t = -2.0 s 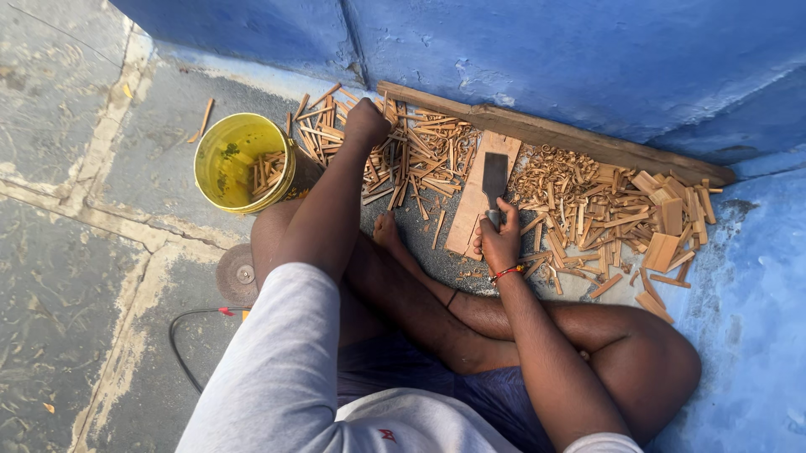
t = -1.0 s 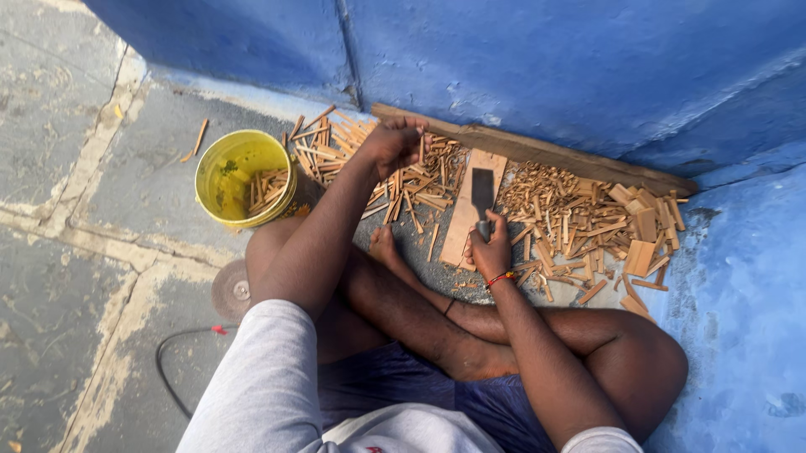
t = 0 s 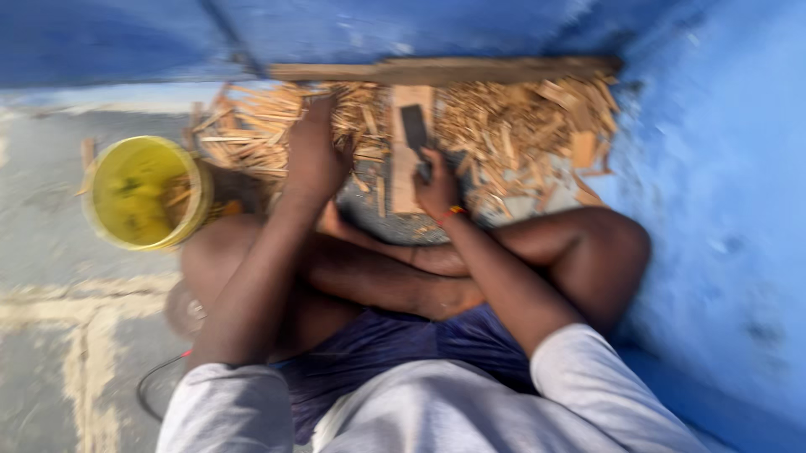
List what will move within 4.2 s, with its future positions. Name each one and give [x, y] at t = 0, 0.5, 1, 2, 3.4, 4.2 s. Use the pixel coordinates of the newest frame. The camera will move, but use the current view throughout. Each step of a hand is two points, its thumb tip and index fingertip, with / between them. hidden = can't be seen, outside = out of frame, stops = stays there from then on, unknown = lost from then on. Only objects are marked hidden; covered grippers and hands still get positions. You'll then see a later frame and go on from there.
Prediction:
wide-bladed chisel: [418, 143] [397, 136] [397, 144] [404, 154] stops
left hand: [351, 135]/[335, 96] [463, 151]/[453, 149] [475, 168]/[471, 163] [406, 106]/[413, 83] [407, 112]/[416, 102] [385, 107]/[385, 92]
right hand: [414, 173]/[422, 150] [390, 184]/[401, 166] [385, 181]/[394, 167] [397, 175]/[402, 170] stops

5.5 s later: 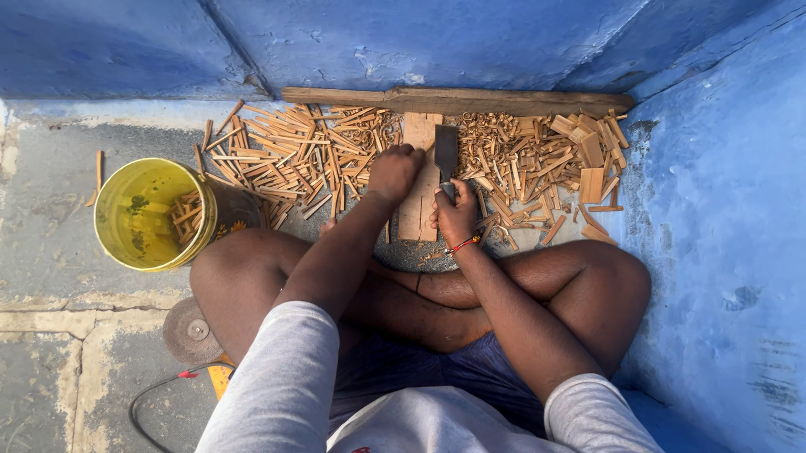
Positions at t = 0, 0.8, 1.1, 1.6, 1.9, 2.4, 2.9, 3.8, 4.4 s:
wide-bladed chisel: [446, 169] [451, 170] [453, 182] [433, 191] [440, 184] [444, 164] [478, 162] [506, 158] [473, 166]
short wooden strip: hidden [429, 127] [428, 129] [428, 129] [428, 129] hidden hidden [491, 126] [429, 131]
left hand: [421, 161]/[418, 159] [425, 148]/[426, 144] [462, 180]/[466, 176] [455, 195]/[453, 193] [465, 186]/[459, 185] [467, 159]/[461, 161] [404, 109]/[405, 113] [472, 134]/[478, 126] [426, 151]/[429, 148]
right hand: [436, 190]/[445, 181] [443, 196]/[451, 182] [441, 215]/[450, 196] [428, 219]/[431, 219] [436, 212]/[437, 212] [433, 187]/[434, 187] [462, 195]/[480, 174] [491, 180]/[506, 163] [464, 189]/[476, 170]

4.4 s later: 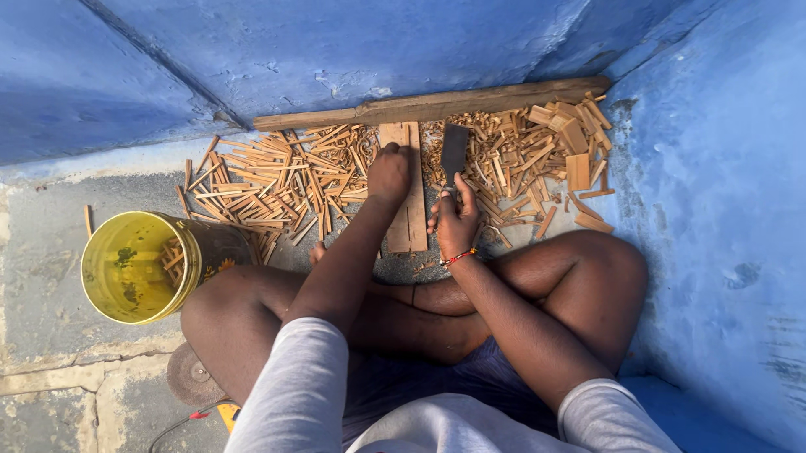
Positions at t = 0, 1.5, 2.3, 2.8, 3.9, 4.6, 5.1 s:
wide-bladed chisel: [452, 170] [415, 198] stops
left hand: [404, 158]/[407, 154] [438, 200]/[442, 198] [443, 196]/[431, 201] [442, 193]/[430, 200] [443, 192]/[430, 201] [442, 192]/[430, 200] [442, 191]/[437, 197]
right hand: [445, 194]/[455, 173] [410, 230]/[413, 231] stops

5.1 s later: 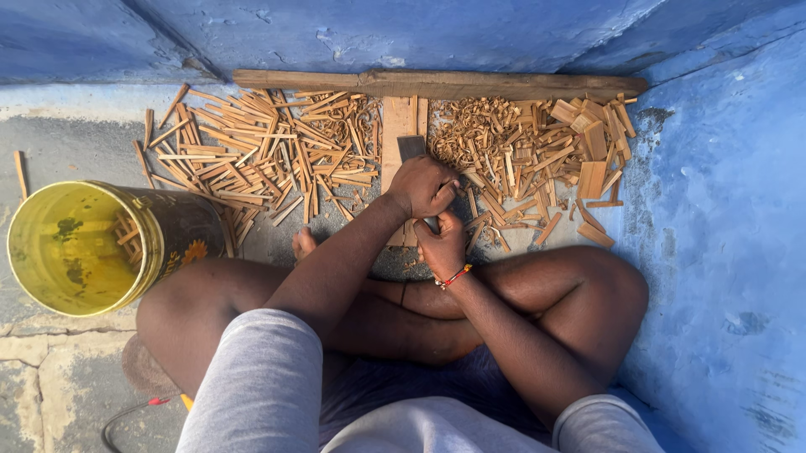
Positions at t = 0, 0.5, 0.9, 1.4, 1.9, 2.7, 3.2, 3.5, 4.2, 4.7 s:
wide-bladed chisel: [422, 186] [425, 179] [433, 160] [415, 188] [420, 184] [424, 156] [426, 151] [418, 157] [469, 162] [456, 154]
left hand: [455, 187]/[447, 190] [458, 181]/[462, 180] [463, 158]/[464, 157] [445, 182]/[442, 182] [445, 182]/[449, 179] [450, 155]/[455, 153] [447, 147]/[456, 135] [432, 116]/[425, 137] [417, 137]/[416, 129] [401, 131]/[403, 119]
right hand: [415, 221]/[416, 221] [419, 218]/[421, 214] [423, 194]/[425, 188] [416, 224]/[422, 227] [414, 215]/[416, 214] [413, 188]/[420, 187] [414, 184]/[418, 178] [410, 177]/[418, 154] [453, 192]/[473, 165] [445, 182]/[462, 155]

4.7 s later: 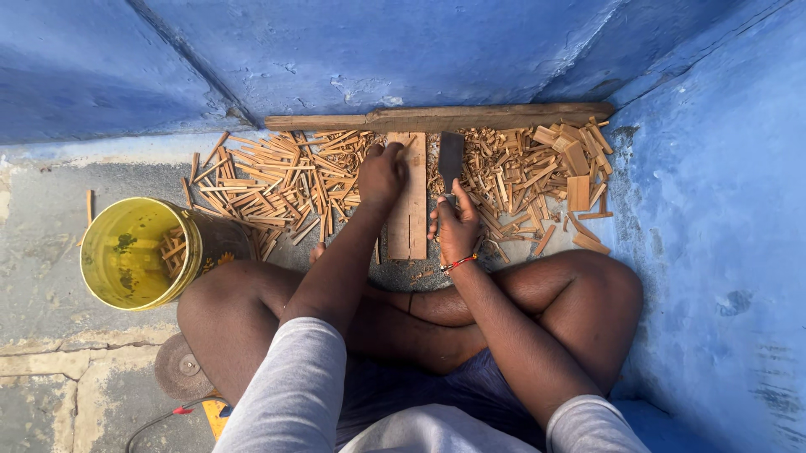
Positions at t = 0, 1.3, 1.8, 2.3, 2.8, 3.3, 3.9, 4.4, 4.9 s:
wide-bladed chisel: [448, 176] [438, 179] [428, 187] [423, 195] [428, 185] [432, 185] [422, 203] [428, 185] [442, 188]
left hand: [401, 160]/[402, 151] [408, 156]/[412, 152] [447, 185]/[446, 189] [451, 196]/[444, 201] [456, 181]/[445, 190] [462, 186]/[454, 194] [448, 193]/[452, 195] [456, 177]/[448, 186] [410, 159]/[413, 154]
right hand: [440, 200]/[454, 178] [430, 204]/[443, 185] [417, 219]/[423, 203] [418, 228]/[420, 228] [421, 216]/[425, 216] [418, 220]/[424, 218] [413, 230]/[416, 232] [421, 214]/[424, 213] [430, 213]/[442, 192]

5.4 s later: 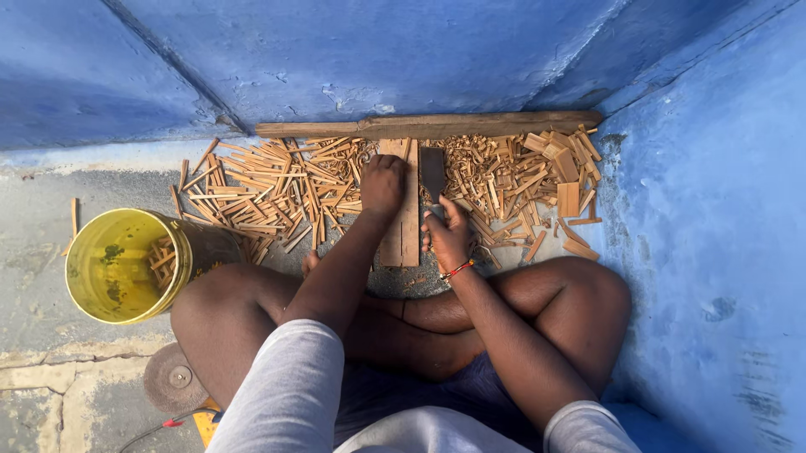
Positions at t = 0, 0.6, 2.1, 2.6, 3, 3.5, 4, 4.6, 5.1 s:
wide-bladed chisel: [435, 191] [433, 196] [418, 192] [427, 179] [442, 206] [413, 196] [415, 189] [438, 189] [428, 191]
left hand: [400, 170]/[405, 166] [416, 175]/[424, 161] [445, 177]/[451, 178] [456, 169]/[459, 173] [465, 211]/[464, 210] [442, 193]/[435, 201] [442, 175]/[447, 178] [400, 168]/[404, 155] [402, 171]/[403, 165]
right hand: [427, 214]/[437, 196] [420, 224]/[438, 194] [415, 217]/[416, 219] [424, 209]/[424, 204] [433, 229]/[436, 226] [409, 228]/[411, 227] [408, 213]/[410, 209] [434, 206]/[441, 191] [424, 211]/[433, 194]

